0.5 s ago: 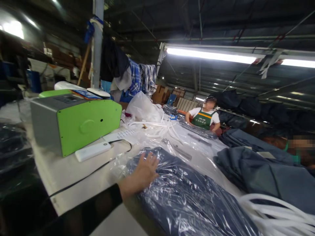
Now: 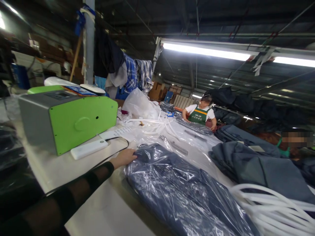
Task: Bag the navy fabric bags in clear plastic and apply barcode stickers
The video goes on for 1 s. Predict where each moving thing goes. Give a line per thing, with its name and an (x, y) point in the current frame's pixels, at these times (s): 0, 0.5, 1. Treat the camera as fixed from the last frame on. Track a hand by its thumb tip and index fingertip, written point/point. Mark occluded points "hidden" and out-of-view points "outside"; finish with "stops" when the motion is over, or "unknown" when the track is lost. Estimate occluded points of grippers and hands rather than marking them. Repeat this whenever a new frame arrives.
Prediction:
navy fabric bag in clear plastic: (182, 192) (174, 191) (169, 187)
left hand: (138, 156)/(136, 154) (142, 167)/(144, 166) (135, 164)/(142, 166)

